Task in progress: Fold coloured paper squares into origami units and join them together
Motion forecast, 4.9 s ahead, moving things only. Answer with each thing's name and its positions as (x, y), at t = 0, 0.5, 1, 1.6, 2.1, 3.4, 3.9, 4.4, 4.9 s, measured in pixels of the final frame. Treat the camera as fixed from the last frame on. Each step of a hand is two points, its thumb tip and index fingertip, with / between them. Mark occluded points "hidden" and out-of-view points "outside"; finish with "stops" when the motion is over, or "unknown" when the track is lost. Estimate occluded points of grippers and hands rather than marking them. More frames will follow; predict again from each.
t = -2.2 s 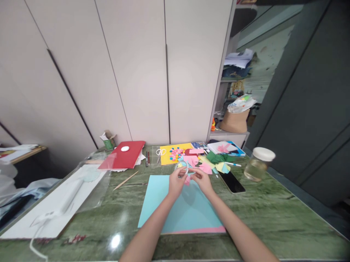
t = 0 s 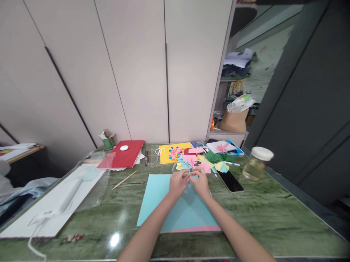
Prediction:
roll of thin white tape: (181, 170) (181, 169) (177, 171) (179, 170) (179, 170) (182, 169) (166, 162) (138, 171) (139, 172)
folded pink origami piece: (186, 179) (186, 179) (186, 179) (186, 179) (186, 179) (186, 179) (186, 179) (183, 180) (179, 179)
left hand: (189, 176)/(188, 172) (188, 176)/(188, 171) (183, 176)/(184, 169) (185, 177)/(186, 172) (185, 177)/(186, 171) (187, 176)/(186, 174) (171, 163)/(168, 160) (148, 166)/(145, 163) (163, 148)/(161, 144)
right hand: (190, 171)/(191, 167) (190, 171)/(191, 167) (191, 174)/(190, 165) (188, 177)/(187, 177) (189, 176)/(188, 176) (190, 174)/(190, 174) (199, 167)/(200, 162) (187, 182)/(185, 169) (180, 165)/(180, 160)

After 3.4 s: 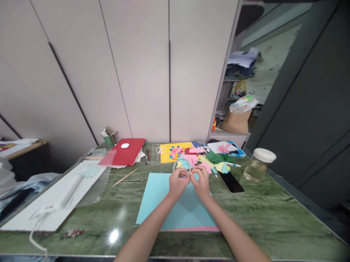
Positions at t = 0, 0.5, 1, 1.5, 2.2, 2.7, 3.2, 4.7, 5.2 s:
roll of thin white tape: (182, 168) (167, 161) (138, 169) stops
folded pink origami piece: (186, 178) (186, 178) (184, 179) (180, 178) (180, 178) (178, 152) (177, 126) (180, 130) (183, 127)
left hand: (188, 175)/(186, 173) (171, 162)/(169, 159) (148, 165)/(145, 161) (164, 147)/(162, 143) (169, 128)/(171, 127) (169, 130)/(170, 127) (181, 132)/(178, 127) (183, 136)/(181, 133) (183, 135)/(182, 135)
right hand: (191, 173)/(191, 174) (199, 166)/(201, 162) (187, 182)/(186, 168) (181, 164)/(181, 159) (184, 181)/(177, 167) (181, 157)/(180, 145) (182, 137)/(185, 123) (183, 133)/(190, 122) (186, 131)/(193, 120)

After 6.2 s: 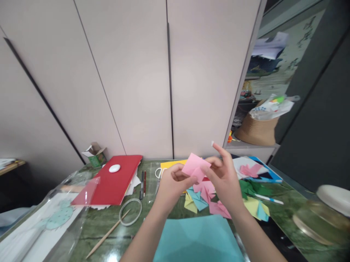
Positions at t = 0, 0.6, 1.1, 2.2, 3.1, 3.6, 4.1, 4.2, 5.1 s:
folded pink origami piece: (196, 167) (186, 164) (186, 164) (185, 163) (184, 165) (185, 165) (185, 167) (185, 167) (182, 165)
small piece of white tape: (213, 143) (194, 170) (191, 169) (191, 168) stops
left hand: (198, 178)/(194, 173) (192, 172)/(188, 165) (190, 171)/(186, 166) (190, 170)/(185, 167) (188, 169)/(186, 166) (188, 169)/(185, 166) (185, 170)/(185, 167) (185, 171)/(184, 167) (184, 168)/(182, 168)
right hand: (204, 165)/(213, 145) (197, 170)/(195, 171) (197, 170)/(192, 170) (196, 171)/(191, 168) (196, 169)/(191, 171) (195, 169)/(193, 172) (194, 169)/(191, 171) (194, 169)/(190, 170) (194, 172)/(189, 169)

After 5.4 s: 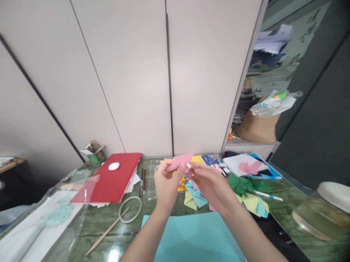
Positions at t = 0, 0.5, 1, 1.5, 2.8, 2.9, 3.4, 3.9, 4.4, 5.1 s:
folded pink origami piece: (182, 162) (183, 163) (184, 165) (184, 166) (174, 160) (177, 160) (188, 165) stops
small piece of white tape: (189, 165) (187, 165) (187, 165) hidden (181, 165) (184, 166) (193, 170) hidden hidden hidden
left hand: (184, 165)/(181, 164) (185, 166)/(183, 166) (183, 168)/(183, 165) (181, 171)/(182, 165) (178, 161)/(172, 160) (182, 162)/(176, 160) (188, 166)/(187, 162) (188, 167)/(183, 160) (194, 172)/(189, 163) (193, 170)/(187, 161)
right hand: (194, 169)/(189, 166) (194, 170)/(189, 166) (194, 170)/(189, 167) (193, 171)/(187, 166) (188, 171)/(182, 161) (190, 170)/(187, 163) (195, 166)/(198, 173) (195, 165)/(201, 176) (196, 167)/(205, 179) (198, 165)/(201, 177)

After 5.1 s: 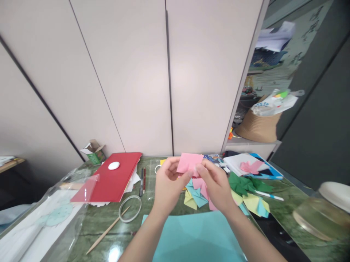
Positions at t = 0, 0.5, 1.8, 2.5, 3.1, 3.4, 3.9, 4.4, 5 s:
left hand: (193, 170)/(187, 161) (194, 172)/(188, 161) (190, 168)/(187, 162) (189, 167)/(187, 160) (189, 167)/(187, 160) (190, 167)/(188, 161) (191, 168)/(193, 162) (192, 170)/(193, 166) (192, 168)/(193, 158)
right hand: (198, 165)/(201, 177) (197, 166)/(202, 176) (202, 166)/(206, 161) (196, 171)/(191, 168) (197, 170)/(193, 167) (197, 171)/(192, 168) (195, 171)/(192, 165) (199, 168)/(199, 159) (195, 174)/(193, 164)

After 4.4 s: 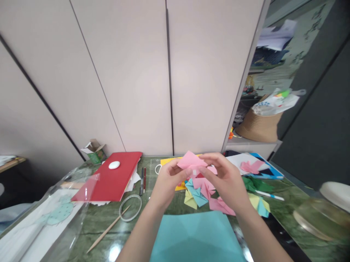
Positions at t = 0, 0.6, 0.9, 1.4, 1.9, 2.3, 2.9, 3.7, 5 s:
left hand: (193, 170)/(193, 166) (193, 168)/(194, 158) (194, 170)/(195, 162) (192, 168)/(191, 160) stops
right hand: (200, 167)/(199, 159) (196, 174)/(194, 164) (195, 175)/(192, 164) (197, 171)/(193, 166) (198, 172)/(195, 169) (198, 171)/(195, 171) (197, 173)/(195, 174) (199, 172)/(193, 175) (206, 163)/(205, 167)

